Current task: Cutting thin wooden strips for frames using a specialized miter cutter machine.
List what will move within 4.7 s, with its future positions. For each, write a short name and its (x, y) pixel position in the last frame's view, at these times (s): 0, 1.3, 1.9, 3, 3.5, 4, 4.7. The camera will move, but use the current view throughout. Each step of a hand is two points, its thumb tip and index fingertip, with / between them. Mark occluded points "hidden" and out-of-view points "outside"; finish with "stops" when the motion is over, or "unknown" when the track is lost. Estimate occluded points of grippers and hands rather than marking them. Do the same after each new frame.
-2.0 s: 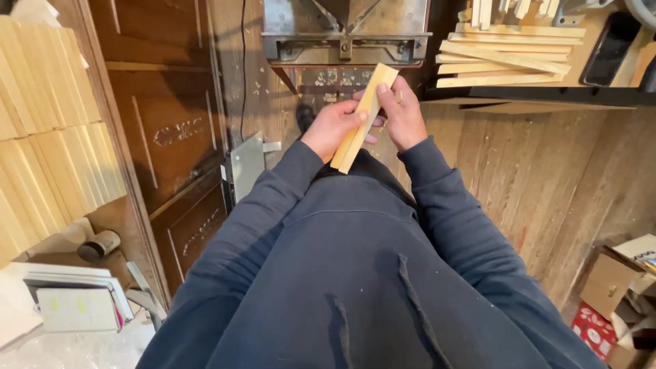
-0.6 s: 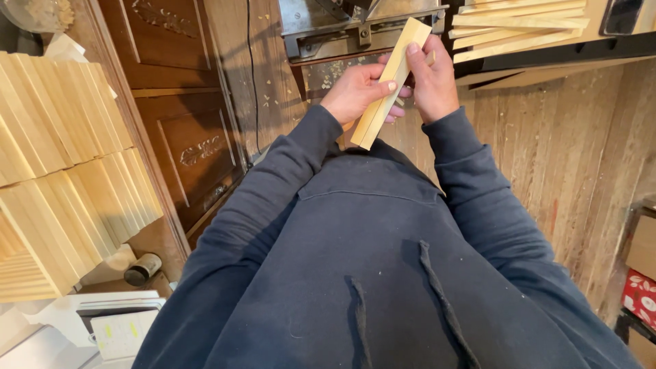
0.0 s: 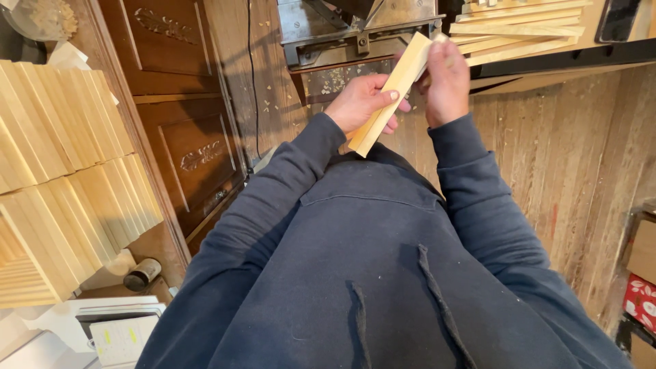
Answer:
thin mitered wooden strip: (390, 94) (423, 107) (392, 106) (334, 130) (339, 104) (352, 99) (350, 99)
thin pale wooden strip: (399, 96) (429, 109) (399, 110) (395, 122) outside outside outside
short wooden stick: hidden hidden hidden (425, 123) (525, 6) outside (511, 4)
left hand: (395, 91)/(405, 90) (337, 116)/(342, 114) (390, 118)/(392, 117) (323, 132)/(324, 129) (329, 112)/(322, 109) (341, 108)/(334, 106) (340, 109)/(333, 106)
right hand: (437, 46)/(426, 47) (463, 71)/(443, 77) (430, 73)/(418, 75) (421, 125)/(425, 122) (506, 8)/(516, 9) outside outside/(493, 3)

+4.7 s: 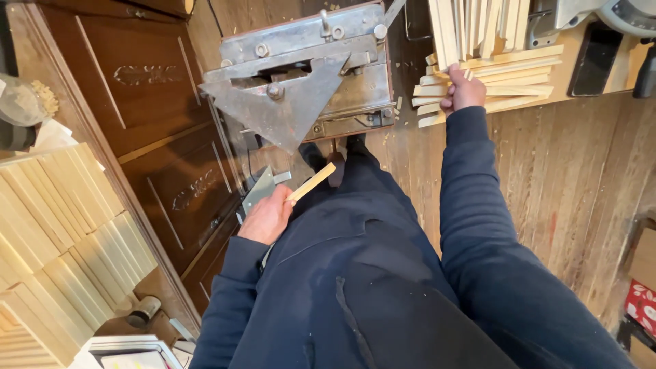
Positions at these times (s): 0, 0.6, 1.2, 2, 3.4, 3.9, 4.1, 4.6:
thin mitered wooden strip: (302, 190) (274, 179) (217, 187) (225, 168) (246, 162) (231, 130) (222, 134) (225, 142)
thin pale wooden strip: hidden (446, 91) (328, 184) (317, 191) (252, 159) (237, 130) (227, 133) (227, 143)
short wooden stick: (467, 75) (453, 144) (377, 210) (387, 199) (345, 177) (301, 182) (244, 162) (246, 148)
left hand: (293, 202)/(287, 198) (301, 203)/(302, 192) (259, 208)/(252, 190) (260, 192)/(257, 181) (238, 170)/(244, 164) (214, 131)/(224, 123) (220, 135)/(226, 124) (191, 154)/(171, 132)
right hand: (456, 64)/(450, 73) (444, 137)/(437, 139) (363, 211)/(359, 215) (375, 192)/(369, 203) (326, 185)/(329, 173) (291, 182)/(284, 175) (250, 156)/(230, 137) (254, 153)/(237, 139)

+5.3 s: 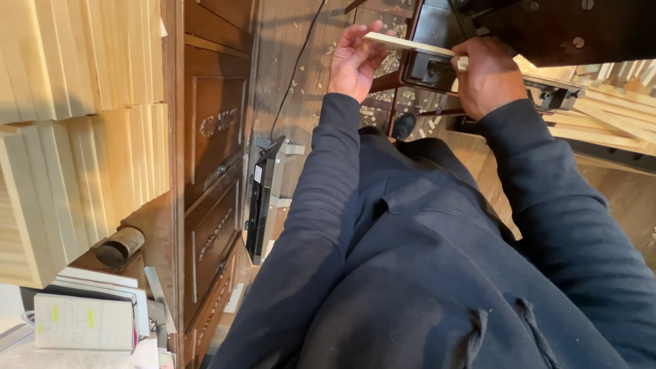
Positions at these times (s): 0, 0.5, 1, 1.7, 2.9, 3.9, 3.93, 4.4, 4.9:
thin mitered wooden strip: (430, 49) (431, 50) (435, 46) (436, 25) (450, 19) (442, 19) (442, 18) (443, 20) (447, 22)
thin pale wooden strip: (432, 51) (432, 52) (436, 48) (437, 26) (450, 21) (444, 23) (444, 22) (444, 23) (451, 29)
short wooden stick: (461, 64) (464, 64) (464, 60) (459, 51) (464, 47) (457, 56) (457, 55) (455, 57) (434, 86)
left hand: (367, 44)/(362, 30) (369, 45)/(364, 35) (370, 41)/(366, 26) (463, 49)/(462, 48) outside (433, 14)/(442, 9) (432, 13)/(443, 6) (432, 13)/(439, 14) (443, 18)/(443, 16)
right hand: (457, 65)/(459, 54) (458, 64)/(461, 55) (458, 60)/(463, 50) (458, 59)/(463, 19) (460, 47)/(471, 16) (455, 48)/(473, 2) (455, 49)/(472, 4) (454, 51)/(471, 5) (434, 76)/(433, 51)

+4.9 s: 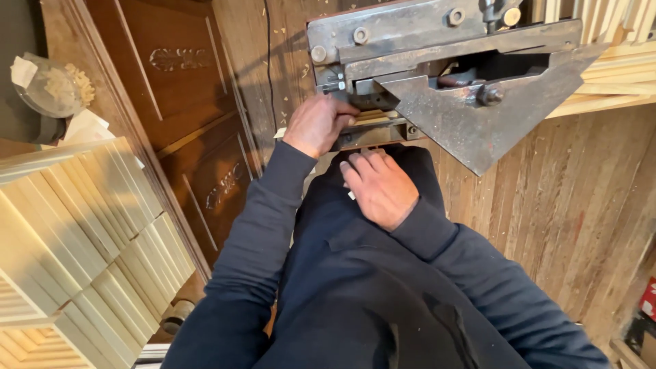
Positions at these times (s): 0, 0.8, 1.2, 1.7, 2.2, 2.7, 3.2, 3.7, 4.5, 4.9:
thin mitered wooden strip: (357, 119) (354, 120) (343, 123) (331, 133) (334, 133) (338, 130) (335, 139) (345, 140) (360, 137) (362, 136)
thin pale wooden strip: (362, 123) (359, 124) (348, 128) (333, 134) (336, 133) (340, 132) (336, 139) (348, 140) (365, 140) (366, 139)
short wooden stick: (352, 195) (352, 197) (353, 159) (358, 147) (353, 151) (356, 151) (355, 153) (352, 157) hidden hidden
left hand: (351, 119)/(352, 112) (349, 121)/(353, 113) (345, 118)/(345, 115) (306, 131)/(297, 111) (293, 134)/(282, 126) (292, 130)/(287, 124) (220, 131)/(226, 122) (345, 134)/(347, 127) (353, 137)/(356, 129) (354, 139)/(356, 130)
right hand: (349, 187)/(343, 163) (350, 190)/(346, 169) (351, 155)/(350, 120) (355, 149)/(348, 125) (349, 152)/(343, 135) (351, 152)/(345, 134) (354, 158)/(348, 135) (349, 159)/(352, 121) (491, 123)/(507, 109) (502, 81)/(510, 74)

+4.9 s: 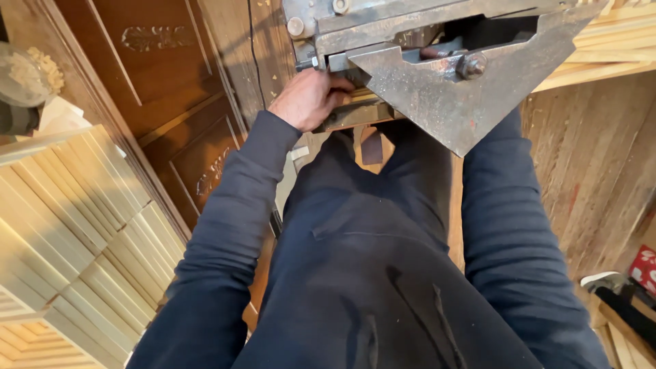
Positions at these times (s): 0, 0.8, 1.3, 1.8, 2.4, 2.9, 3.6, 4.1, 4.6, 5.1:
triangular steel miter cutter head: (465, 90) (451, 89) (442, 80) (438, 79) (438, 73) (440, 71) stops
right hand: (512, 21)/(521, 11) (531, 21)/(522, 25) (521, 19)/(517, 24) (538, 17)/(515, 28) (513, 16)/(520, 30) (512, 21)/(517, 25) (516, 26)/(523, 26) (526, 29)/(523, 26) (505, 29)/(521, 28) (517, 31)/(522, 32)

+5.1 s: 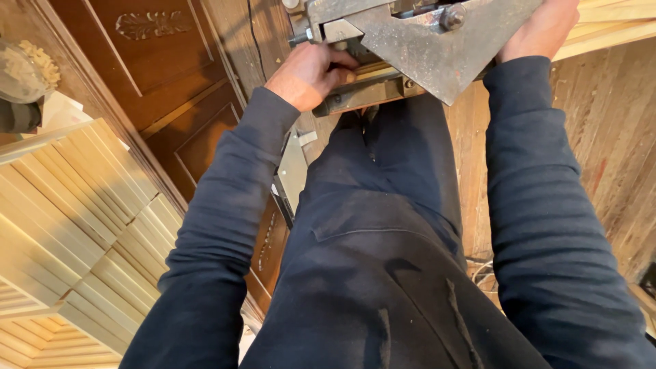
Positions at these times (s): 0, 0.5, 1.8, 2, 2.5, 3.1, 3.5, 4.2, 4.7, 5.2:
short wooden stick: hidden hidden hidden hidden hidden (560, 35) (362, 173) (410, 80) hidden hidden
triangular steel miter cutter head: (449, 43) (447, 42) (457, 40) (434, 23) (462, 45) (448, 48) stops
right hand: outside outside outside outside outside (551, 14)/(543, 15) (347, 162)/(357, 166) (399, 85)/(392, 95) (396, 81)/(385, 64) (405, 85)/(395, 101)

